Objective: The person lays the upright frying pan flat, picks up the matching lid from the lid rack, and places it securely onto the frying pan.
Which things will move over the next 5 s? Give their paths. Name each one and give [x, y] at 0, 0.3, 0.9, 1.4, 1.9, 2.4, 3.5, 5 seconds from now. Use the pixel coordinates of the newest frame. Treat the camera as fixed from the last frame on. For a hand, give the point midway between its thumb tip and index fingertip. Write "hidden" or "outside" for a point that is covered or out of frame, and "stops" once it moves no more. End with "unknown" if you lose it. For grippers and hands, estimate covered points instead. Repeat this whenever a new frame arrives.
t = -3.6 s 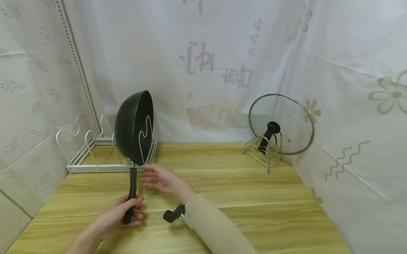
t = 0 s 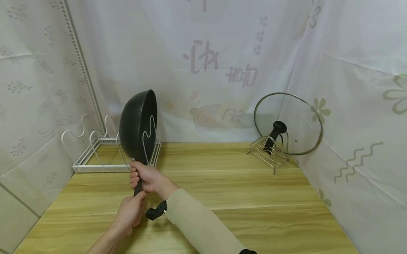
black frying pan: [138, 128] [138, 127] [137, 123] [135, 120] [132, 115] [130, 111] [125, 104] [125, 98]
left hand: [136, 202] [136, 201] [136, 201] [135, 199] [132, 197] stops
right hand: [126, 168] [125, 167] [125, 166] [123, 164] [119, 162] [118, 160] [115, 158] [114, 155]

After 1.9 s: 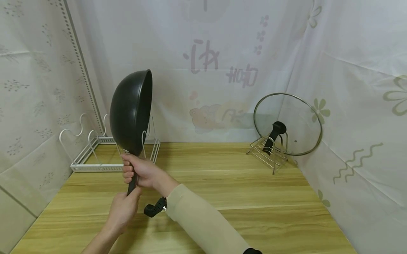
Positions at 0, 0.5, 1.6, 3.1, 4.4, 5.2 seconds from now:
black frying pan: [131, 114] [129, 111] [124, 103] [123, 97] [138, 98] [150, 98]
left hand: [131, 197] [130, 195] [128, 196] [128, 195] [135, 193] [141, 194]
right hand: [118, 162] [117, 160] [114, 158] [112, 155] [124, 152] [134, 150]

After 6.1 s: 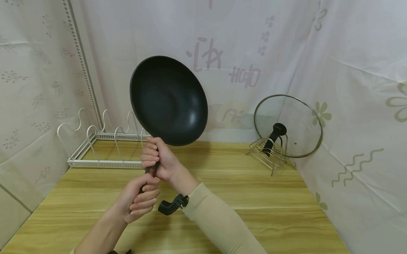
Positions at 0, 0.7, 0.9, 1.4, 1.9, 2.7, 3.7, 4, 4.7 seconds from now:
black frying pan: [168, 103] [175, 107] [176, 108] [181, 111] [185, 115] [190, 120] [196, 125] [198, 127] [202, 136]
left hand: [144, 188] [145, 184] [145, 185] [144, 183] [143, 184] [147, 186] [153, 188] [155, 189] [162, 192]
right hand: [146, 145] [152, 144] [153, 144] [157, 145] [160, 148] [164, 150] [170, 153] [172, 156] [177, 162]

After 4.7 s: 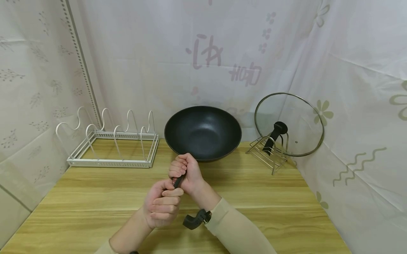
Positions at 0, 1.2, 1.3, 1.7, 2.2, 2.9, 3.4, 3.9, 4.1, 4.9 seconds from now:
black frying pan: [202, 135] [206, 144] [206, 145] [206, 147] [206, 149] stops
left hand: [162, 192] [168, 196] [169, 196] [169, 197] [171, 199] [172, 199] [172, 201] [174, 203] [176, 201] [171, 194]
right hand: [177, 161] [182, 168] [183, 168] [183, 169] [183, 171] [184, 172] [184, 173] [183, 172] [180, 171] [181, 178]

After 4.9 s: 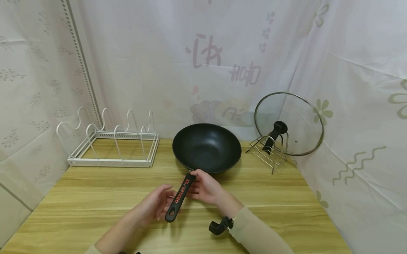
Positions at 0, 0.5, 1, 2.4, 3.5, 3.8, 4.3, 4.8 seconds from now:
left hand: [171, 194] [165, 186] [170, 186] [180, 189] [175, 187] [173, 185] [168, 182] [163, 179]
right hand: [181, 178] [198, 187] [230, 165] [235, 143] [235, 145] [235, 146] stops

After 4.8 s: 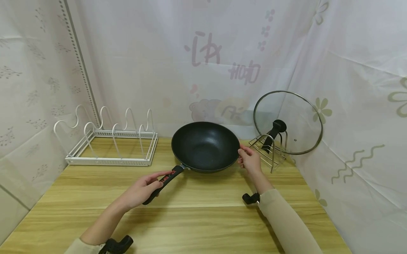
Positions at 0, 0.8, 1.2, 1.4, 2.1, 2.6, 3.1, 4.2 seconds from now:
left hand: [162, 178] [155, 173] [153, 172] [152, 172] [150, 169] [148, 166] stops
right hand: [235, 147] [234, 150] [233, 151] [233, 152] [233, 154] stops

